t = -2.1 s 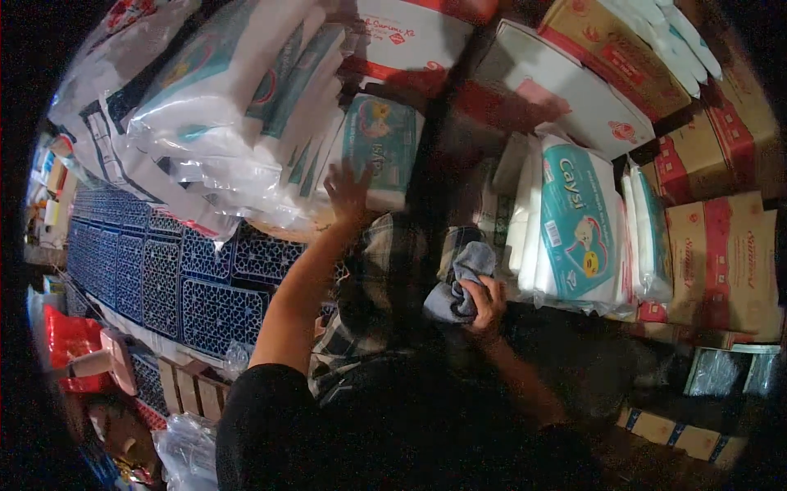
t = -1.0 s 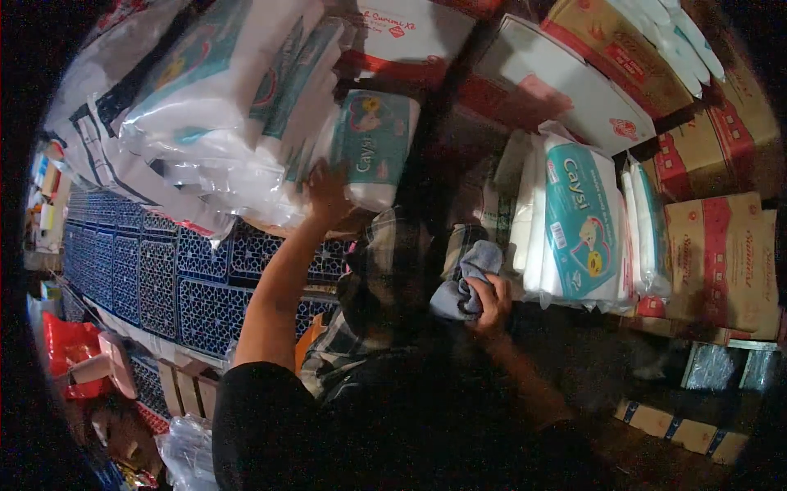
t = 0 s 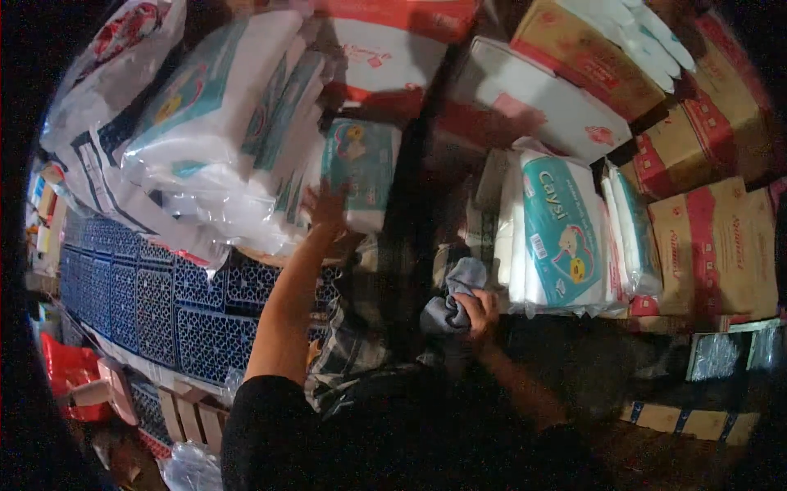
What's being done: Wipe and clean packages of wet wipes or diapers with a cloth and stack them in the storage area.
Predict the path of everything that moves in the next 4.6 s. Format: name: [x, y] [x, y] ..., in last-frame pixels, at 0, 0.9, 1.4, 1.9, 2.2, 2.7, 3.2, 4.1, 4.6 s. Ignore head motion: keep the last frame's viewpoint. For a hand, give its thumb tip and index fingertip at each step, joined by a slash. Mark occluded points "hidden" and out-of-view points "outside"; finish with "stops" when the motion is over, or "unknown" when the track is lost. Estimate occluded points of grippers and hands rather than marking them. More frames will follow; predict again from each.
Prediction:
gray-blue cloth: [455, 297] [447, 300] [449, 299] [447, 299] [477, 324] [471, 283] [344, 277] [377, 326] [445, 303]
teal and white Caysi wipes pack: [209, 101] [209, 101] [207, 75] [207, 70] [266, 146] [395, 304] [399, 299] [404, 305] [398, 308]
left hand: [343, 212]/[345, 184] [165, 176]/[182, 164] [172, 79]/[195, 89] [190, 74]/[211, 69] [184, 221]/[201, 197] [328, 302]/[329, 283] [331, 312]/[319, 287] [310, 295]/[343, 287] [339, 305]/[348, 281]
right hand: [450, 318]/[460, 295] [451, 321]/[456, 295] [441, 322]/[454, 290] [450, 315]/[454, 294] [488, 326]/[502, 304] [480, 293]/[489, 262] [351, 293]/[340, 259] [395, 364]/[374, 357] [449, 330]/[434, 307]

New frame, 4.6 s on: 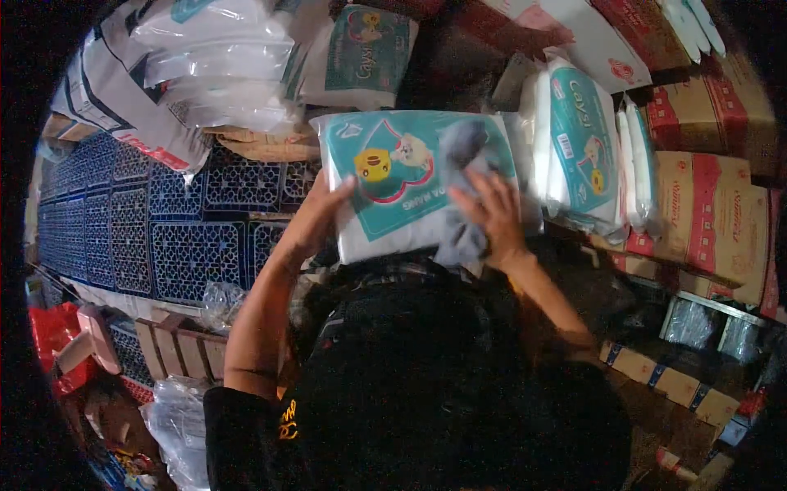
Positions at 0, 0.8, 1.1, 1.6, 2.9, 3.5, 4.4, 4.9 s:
gray-blue cloth: [466, 190] [365, 149] [500, 115] [609, 148] [343, 178] [479, 123] [452, 143] [550, 101]
teal and white Caysi wipes pack: [421, 184] [420, 178] [414, 181] [455, 181] [411, 165] [403, 173] [408, 182] [425, 164]
left hand: [353, 176]/[360, 156] [360, 202]/[352, 161] [362, 201]/[346, 167] [390, 230]/[382, 183] [301, 175]/[308, 155] [332, 167]/[309, 144] [331, 155]/[326, 139] [371, 184]/[338, 123]
right hand: [466, 222]/[455, 192] [369, 179]/[369, 134] [497, 130]/[513, 122] [611, 142]/[598, 128] [353, 223]/[334, 176] [478, 133]/[492, 139] [444, 168]/[447, 132] [555, 105]/[559, 92]

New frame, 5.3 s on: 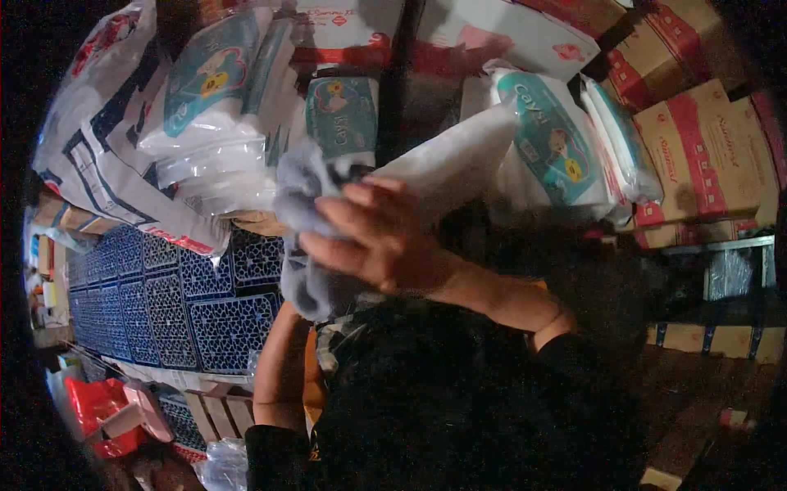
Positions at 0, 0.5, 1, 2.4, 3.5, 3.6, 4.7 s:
gray-blue cloth: [314, 221] [508, 126] [445, 186] [444, 210] [437, 211] [439, 214] [542, 186]
teal and white Caysi wipes pack: [418, 187] [394, 185] [375, 192] [325, 121] stops
teal and white Caysi wipes pack: [207, 81] [207, 81] [207, 81] [207, 81] [216, 73] [223, 70] [354, 165]
left hand: [344, 229]/[341, 205] [355, 233]/[318, 190] [316, 213]/[311, 204] [359, 167]/[366, 132] [177, 100]/[189, 117] [187, 98]/[192, 131] [265, 223]/[266, 201]
right hand: [339, 253]/[318, 236] [496, 152]/[501, 132] [437, 210]/[442, 184] [460, 226]/[458, 199] [454, 227]/[455, 196] [456, 232]/[457, 195] [547, 196]/[552, 169]

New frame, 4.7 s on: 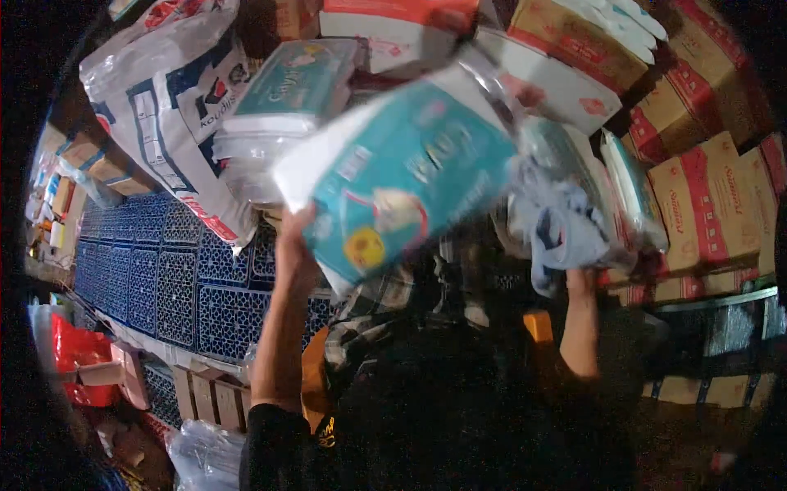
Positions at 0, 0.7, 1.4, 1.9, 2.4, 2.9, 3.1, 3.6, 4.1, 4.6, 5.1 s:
gray-blue cloth: [556, 223] [377, 228] [487, 253] [397, 231] [495, 255] [394, 234] [401, 221] [494, 153] [444, 188] [504, 210] [402, 259]
teal and white Caysi wipes pack: [396, 178] [444, 235] [432, 243] [440, 241] [434, 246] [445, 239] [437, 241] [423, 207] [426, 212] [432, 232] [432, 232]
left hand: [309, 210]/[312, 194] [355, 246]/[354, 229] [368, 248]/[358, 232] [372, 250]/[356, 229] [378, 249]/[359, 230] [368, 238]/[374, 237] [366, 237]/[372, 235] [377, 246]/[352, 207] [377, 251]/[357, 214] [390, 279]/[406, 267] [348, 216]/[336, 206]
right hand: [560, 232]/[566, 209] [390, 266]/[377, 235] [489, 289]/[483, 264] [405, 247]/[397, 216] [500, 283]/[502, 245] [404, 267]/[395, 228] [409, 234]/[403, 199] [495, 172]/[499, 141] [464, 201]/[463, 163] [518, 218]/[517, 188] [411, 298]/[398, 257]

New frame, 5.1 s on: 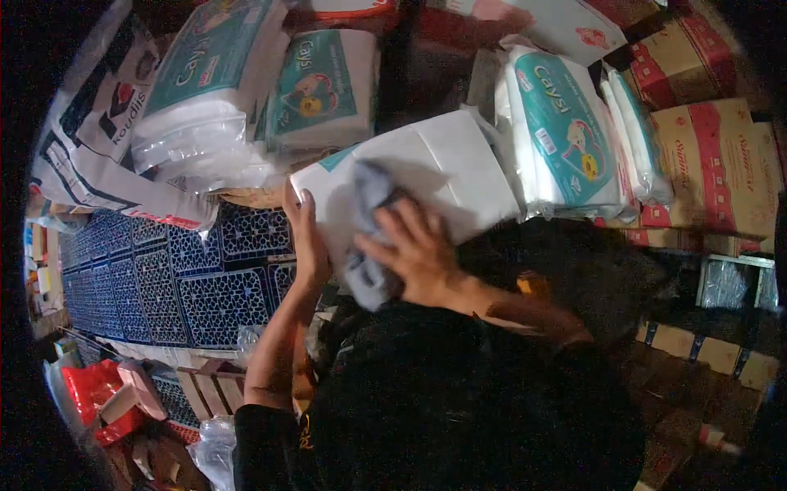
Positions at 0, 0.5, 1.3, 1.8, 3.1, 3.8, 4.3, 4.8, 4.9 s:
gray-blue cloth: [373, 233] [391, 153] [347, 222] [410, 139] [311, 230] [470, 177] [560, 175] [406, 255] [378, 288]
teal and white Caysi wipes pack: [406, 194] [404, 194] [399, 194] [395, 200] [434, 186] [358, 186] [379, 161] [372, 198] [368, 205]
left hand: [300, 195]/[288, 179] [331, 194]/[291, 169] [287, 188]/[314, 166] [334, 187]/[310, 174] [325, 240]/[303, 194] [290, 229]/[257, 205] [270, 211]/[270, 200] [304, 138]/[353, 147] [297, 182]/[316, 162]
right hand: [390, 275]/[367, 234] [412, 161]/[399, 122] [370, 258]/[340, 219] [446, 137]/[422, 106] [336, 237]/[308, 210] [476, 178]/[488, 155] [523, 169]/[531, 156] [439, 294]/[422, 292] [408, 320]/[386, 320]

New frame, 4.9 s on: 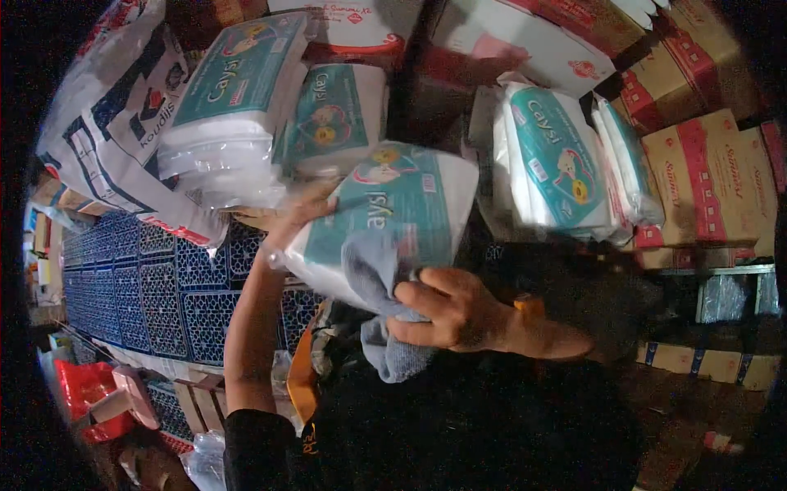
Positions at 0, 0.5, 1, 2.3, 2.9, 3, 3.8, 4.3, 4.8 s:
gray-blue cloth: [389, 297] [370, 208] [383, 140] [436, 202] [439, 197] [473, 190] [540, 223] [477, 212] [356, 206]
teal and white Caysi wipes pack: [384, 221] [396, 219] [395, 222] [340, 107] stops
teal and white Caysi wipes pack: [555, 160] [555, 160] [555, 160] [555, 160] [555, 160] [555, 160] [529, 168] [405, 212] [405, 216]
left hand: [315, 200]/[332, 184] [342, 195]/[346, 181] [357, 210]/[343, 187] [301, 155]/[305, 146] [300, 186]/[308, 183] [313, 175]/[321, 175] [494, 184]/[469, 172] [336, 197]/[332, 190] [326, 221]/[323, 208]
right hand: [415, 328]/[395, 327] [385, 235]/[361, 193] [407, 142]/[408, 129] [440, 201]/[440, 178] [439, 206]/[439, 175] [483, 198]/[484, 167] [545, 231]/[571, 207] [492, 231]/[495, 186] [378, 197]/[351, 175]

